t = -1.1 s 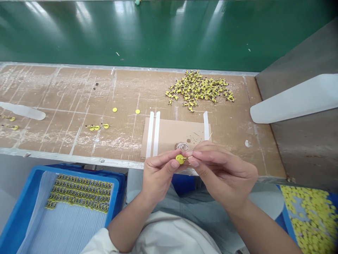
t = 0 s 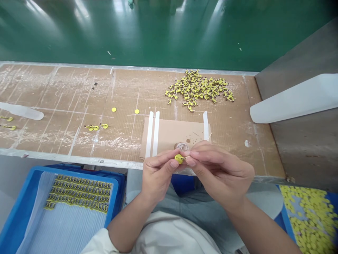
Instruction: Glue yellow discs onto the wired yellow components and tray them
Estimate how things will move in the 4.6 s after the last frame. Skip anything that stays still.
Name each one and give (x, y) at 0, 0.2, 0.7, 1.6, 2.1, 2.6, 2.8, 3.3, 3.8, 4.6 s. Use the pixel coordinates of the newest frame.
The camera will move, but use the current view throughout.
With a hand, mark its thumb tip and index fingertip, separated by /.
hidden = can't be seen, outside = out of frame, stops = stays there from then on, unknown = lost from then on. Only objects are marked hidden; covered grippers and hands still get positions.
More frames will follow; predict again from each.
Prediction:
yellow disc: (178, 159) (178, 159) (178, 160) (177, 159) (178, 160) (178, 161) (178, 160) (178, 159) (178, 159) (190, 181)
yellow and black wired component: (183, 159) (183, 159) (182, 159) (181, 159) (181, 159) (182, 160) (181, 160) (181, 158) (182, 158) (200, 181)
left hand: (178, 161)/(177, 151) (178, 161)/(176, 152) (178, 162)/(175, 152) (177, 163)/(175, 153) (178, 163)/(175, 154) (177, 163)/(176, 154) (177, 163)/(175, 154) (178, 162)/(175, 153) (179, 161)/(176, 152) (191, 188)/(192, 176)
right hand: (189, 160)/(195, 157) (189, 160)/(193, 158) (188, 162)/(192, 159) (187, 163)/(190, 159) (188, 162)/(190, 160) (188, 161)/(190, 158) (187, 161)/(190, 159) (187, 161)/(188, 159) (187, 159)/(187, 158) (207, 181)/(209, 187)

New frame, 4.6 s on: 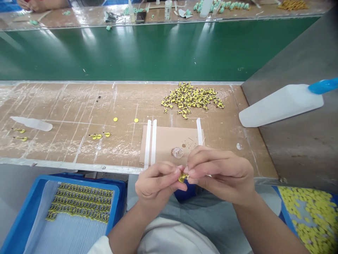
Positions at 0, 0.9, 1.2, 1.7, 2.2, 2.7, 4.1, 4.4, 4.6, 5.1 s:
yellow disc: (181, 179) (185, 181) (186, 184) (182, 183) (179, 185) (176, 189) (111, 136) stops
yellow and black wired component: (186, 176) (192, 183) (189, 179) (182, 178) (180, 180) (176, 184) (113, 135) (109, 135) stops
left hand: (183, 186)/(181, 174) (191, 195)/(185, 177) (188, 194)/(187, 176) (181, 186)/(181, 177) (179, 187)/(179, 181) (175, 189)/(174, 184) unknown
right hand: (193, 178)/(190, 179) (202, 191)/(203, 195) (195, 182)/(196, 179) (188, 178)/(187, 174) (185, 181)/(184, 176) (179, 184)/(179, 178) (113, 137)/(117, 130) (158, 109)/(164, 112) (164, 109)/(168, 108) (169, 111)/(171, 109)

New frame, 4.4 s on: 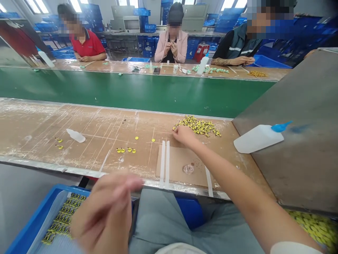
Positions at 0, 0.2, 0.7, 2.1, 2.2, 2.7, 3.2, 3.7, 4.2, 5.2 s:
yellow disc: (153, 140) (153, 140) hidden (194, 158) (198, 158) (201, 161) (202, 162) (180, 166) stops
yellow and black wired component: hidden hidden (181, 136) (202, 160) (202, 159) (207, 162) (210, 162) (202, 163) (193, 164) (192, 164)
left hand: (121, 207)/(118, 201) (151, 147)/(152, 140) (153, 142)/(156, 138) (196, 158)/(190, 152) (200, 160)/(195, 153) (202, 165)/(198, 157) (200, 164)/(199, 158) (180, 168)/(177, 162) stops
right hand: (171, 133)/(176, 135) (175, 133)/(178, 133) (180, 135)/(181, 133) (199, 163)/(199, 157) (199, 162)/(200, 156) (211, 161)/(207, 157) (215, 163)/(212, 158) (205, 164)/(206, 160) (198, 166)/(196, 162) (196, 167)/(195, 162)

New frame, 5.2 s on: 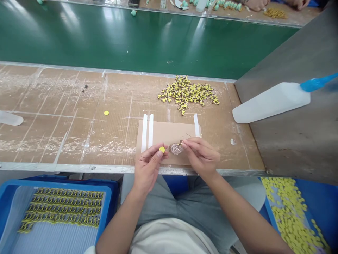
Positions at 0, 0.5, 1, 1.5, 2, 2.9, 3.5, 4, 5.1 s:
yellow disc: (162, 150) (162, 149) (162, 149) (164, 151) (180, 160) stops
yellow and black wired component: (180, 145) (182, 144) (181, 145) (189, 144) (188, 160) (187, 160) (185, 160) stops
left hand: (161, 152)/(161, 144) (161, 151)/(161, 144) (161, 151)/(162, 144) (164, 153)/(163, 145) (178, 161)/(180, 152) (178, 161)/(180, 152) (178, 161)/(179, 152) (179, 162)/(177, 153) (178, 163)/(176, 153)
right hand: (185, 146)/(184, 142) (188, 147)/(186, 141) (186, 148)/(185, 142) (193, 145)/(195, 141) (195, 161)/(199, 157) (192, 161)/(197, 157) (190, 160)/(195, 157) (189, 163)/(193, 158) (189, 162)/(191, 159)

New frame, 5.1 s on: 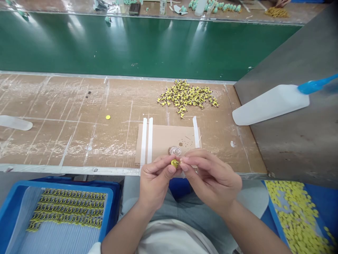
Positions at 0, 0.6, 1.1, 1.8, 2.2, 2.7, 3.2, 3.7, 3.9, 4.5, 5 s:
yellow disc: (174, 164) (175, 164) (174, 163) (176, 172) (180, 179) (184, 183) (190, 195) (188, 187) (187, 185) (188, 187) (187, 184)
yellow and black wired component: (178, 164) (178, 163) (177, 163) (179, 168) (181, 175) (185, 178) (191, 188) (189, 181) (187, 179) (189, 179) (187, 174)
left hand: (174, 166)/(172, 156) (175, 168)/(173, 157) (176, 167)/(174, 156) (180, 174)/(175, 165) (183, 182)/(177, 174) (191, 193)/(181, 180) (192, 205)/(187, 195) (192, 198)/(184, 187) (190, 192)/(184, 184) (187, 190)/(187, 190) (189, 192)/(181, 184)
right hand: (185, 165)/(185, 163) (185, 166)/(183, 164) (184, 166)/(181, 163) (185, 169)/(182, 163) (187, 174)/(184, 170) (189, 176)/(185, 168) (192, 188)/(189, 180) (192, 178)/(188, 170) (189, 179)/(188, 169) (190, 181)/(187, 171) (198, 184)/(199, 185)

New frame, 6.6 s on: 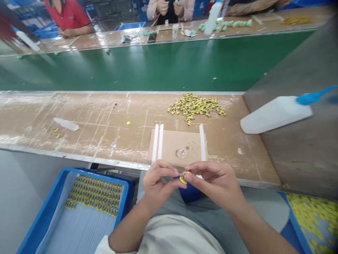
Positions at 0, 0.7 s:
yellow disc: (183, 181) (146, 183)
yellow and black wired component: (185, 174) (156, 175)
left hand: (186, 187)/(178, 176) (151, 192)/(145, 179)
right hand: (186, 179)/(185, 172) (155, 177)/(160, 169)

